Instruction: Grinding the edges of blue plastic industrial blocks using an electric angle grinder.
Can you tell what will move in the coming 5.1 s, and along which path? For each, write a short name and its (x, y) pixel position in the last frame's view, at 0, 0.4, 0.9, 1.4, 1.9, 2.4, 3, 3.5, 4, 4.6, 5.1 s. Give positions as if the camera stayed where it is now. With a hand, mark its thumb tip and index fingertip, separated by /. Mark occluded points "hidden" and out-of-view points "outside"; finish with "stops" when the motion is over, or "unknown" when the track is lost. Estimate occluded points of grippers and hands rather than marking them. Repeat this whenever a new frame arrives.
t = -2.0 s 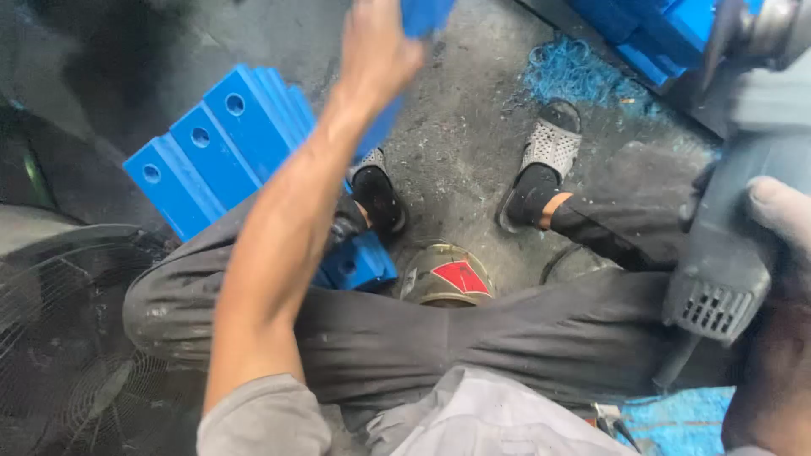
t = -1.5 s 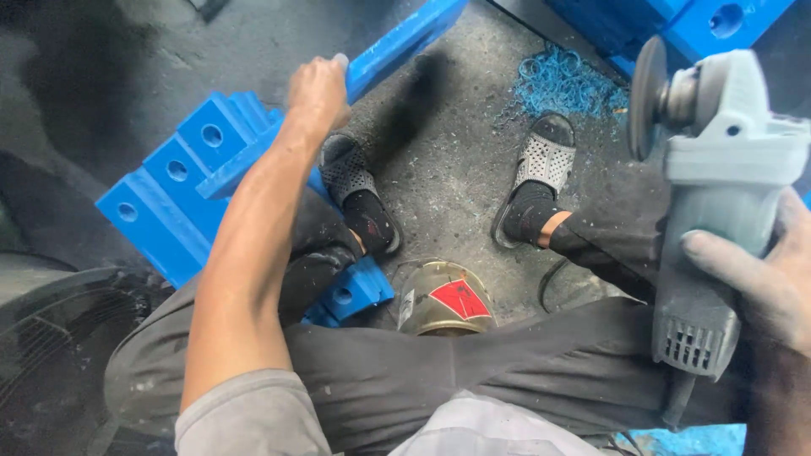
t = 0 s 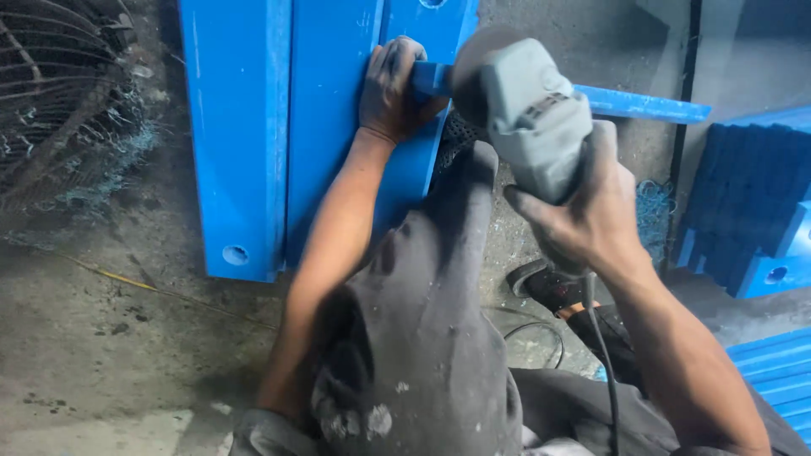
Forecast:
gray electric angle grinder: (542, 146) (581, 153) (548, 142) (516, 145) (602, 160) (558, 141) (570, 149) (572, 153) (583, 156) (565, 155) (632, 164)
long blue plastic block: (570, 98) (552, 94) (566, 98) (566, 95) (553, 91) (581, 91) (585, 92) (578, 95) (572, 93) (577, 93) (564, 93)
right hand: (513, 194)/(575, 124) (545, 188)/(606, 144) (511, 189)/(576, 130) (488, 193)/(548, 131) (560, 189)/(628, 159) (521, 183)/(586, 125) (534, 191)/(601, 145) (534, 198)/(598, 150) (547, 194)/(611, 149) (532, 198)/(600, 145) (586, 197)/(654, 165)

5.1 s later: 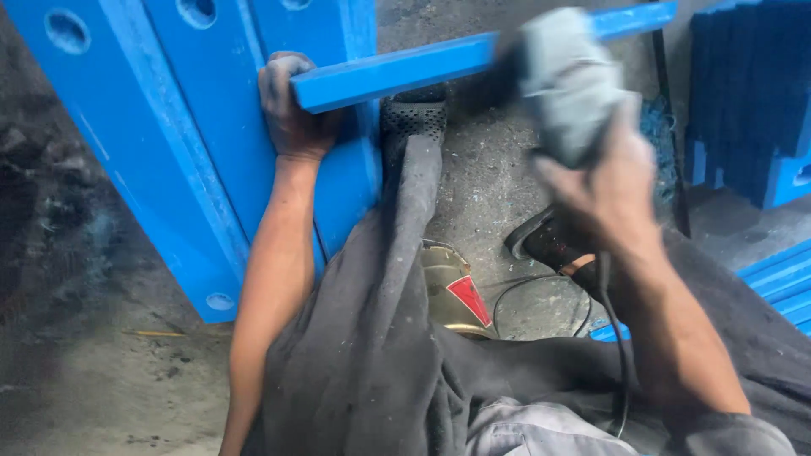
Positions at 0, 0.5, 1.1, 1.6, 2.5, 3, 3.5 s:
gray electric angle grinder: (577, 114) (635, 90) (569, 73) (494, 93) (668, 99) stops
long blue plastic block: (482, 53) (492, 38) (440, 34) (468, 31) (462, 30) (463, 31) (456, 32)
left hand: (353, 89)/(307, 75) (342, 74)/(294, 67) (327, 53)/(284, 51) (316, 52)/(280, 51) (317, 38)/(272, 34) (313, 43)/(272, 30) (308, 37)/(263, 34)
right hand: (537, 162)/(601, 108) (592, 121)/(668, 90) (530, 121)/(606, 72) (466, 154)/(528, 104) (634, 103)/(691, 88) (636, 110)/(701, 99) (644, 104)/(696, 92)

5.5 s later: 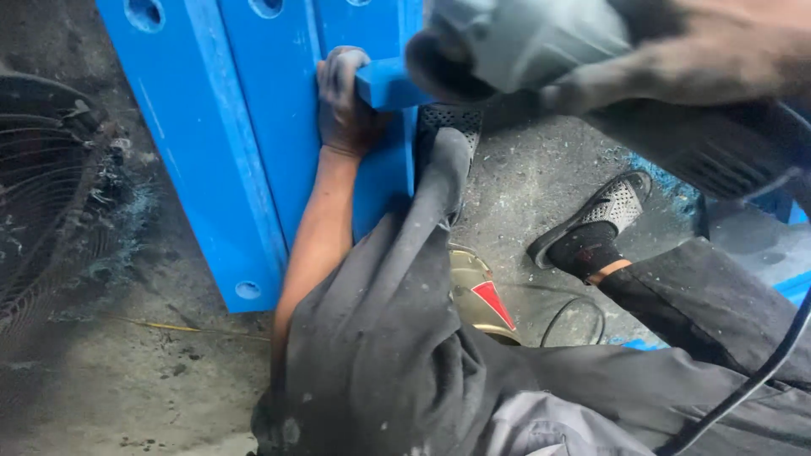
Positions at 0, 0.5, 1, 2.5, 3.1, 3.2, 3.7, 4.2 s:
gray electric angle grinder: (596, 70) hidden hidden outside (756, 402) (783, 405) (776, 407) outside
long blue plastic block: (412, 79) (486, 69) (494, 51) (691, 344) (597, 288) (605, 288) (595, 289) (667, 290)
left hand: (397, 85)/(362, 63) (391, 93)/(353, 62) (340, 64)/(317, 61) (662, 336)/(724, 342) (624, 305)/(640, 257) (620, 306)/(642, 259) (605, 301)/(630, 279) (625, 312)/(654, 277)

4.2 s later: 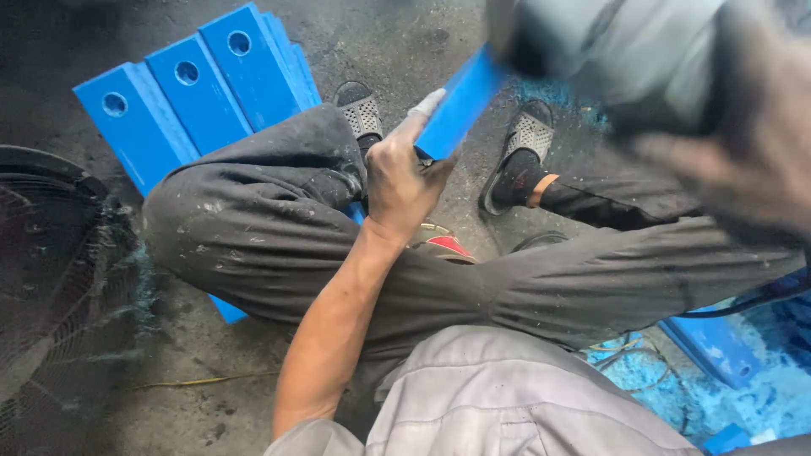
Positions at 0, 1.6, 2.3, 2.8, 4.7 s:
gray electric angle grinder: (659, 70) (745, 188) outside outside hidden
long blue plastic block: (461, 104) (503, 7) (716, 61) (710, 24) hidden
left hand: (458, 145)/(438, 93) (413, 12)/outside (589, 84)/(573, 64) (625, 68)/(580, 72) (253, 176)/(213, 163)
right hand: (629, 159)/(667, 59) outside/(760, 179) outside outside unknown

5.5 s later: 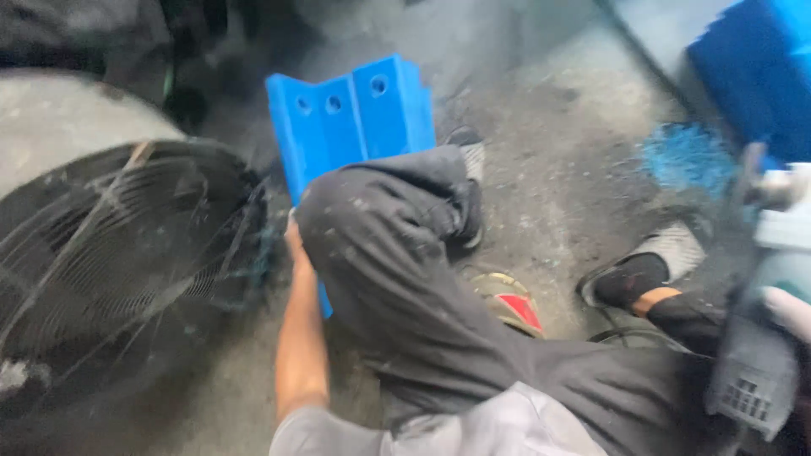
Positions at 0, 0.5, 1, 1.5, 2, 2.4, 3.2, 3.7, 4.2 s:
gray electric angle grinder: (773, 298) (749, 281) (673, 230) (518, 153) (396, 130) (486, 135) (575, 134) (623, 137) (627, 138)
long blue plastic block: (294, 184) (413, 116) (477, 115) (477, 118) (466, 113) (451, 121) (459, 122) (470, 127) (471, 128)
left hand: (323, 224)/(302, 219) (389, 164)/(379, 145) (426, 118)/(431, 104) (387, 137)/(366, 125) (383, 142)/(361, 132) (382, 139)/(360, 132) stops
right hand: (759, 302)/(748, 294) (729, 283)/(740, 253) (654, 234)/(666, 223) (500, 183)/(532, 137) (399, 162)/(410, 113) (471, 161)/(496, 125) (553, 156)/(594, 128) (594, 143)/(639, 132) (601, 140)/(642, 137)

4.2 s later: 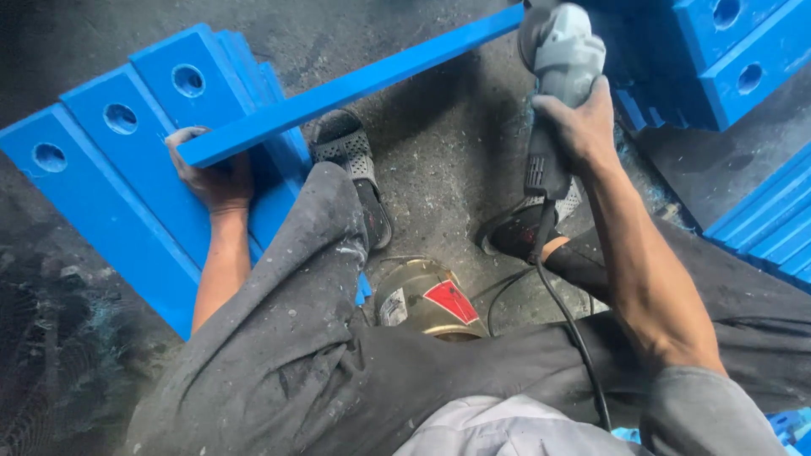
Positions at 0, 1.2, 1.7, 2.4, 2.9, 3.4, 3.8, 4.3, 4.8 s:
gray electric angle grinder: (563, 91) (590, 128) (807, 307) outside outside outside outside (786, 431) (781, 448)
long blue plastic block: (365, 82) (364, 61) (725, 175) (688, 353) (629, 308) (658, 310) (611, 308) (569, 322) (566, 325)
left hand: (244, 134)/(209, 139) (224, 122)/(186, 113) (642, 183)/(714, 156) (653, 360)/(689, 350) (608, 315)/(636, 296) (611, 322)/(636, 300) (604, 313)/(626, 288) (606, 322)/(613, 302) (607, 324)/(606, 308)
right hand: (536, 100)/(576, 86) (575, 119)/(589, 106) (790, 320)/(810, 264) outside outside outside outside outside outside

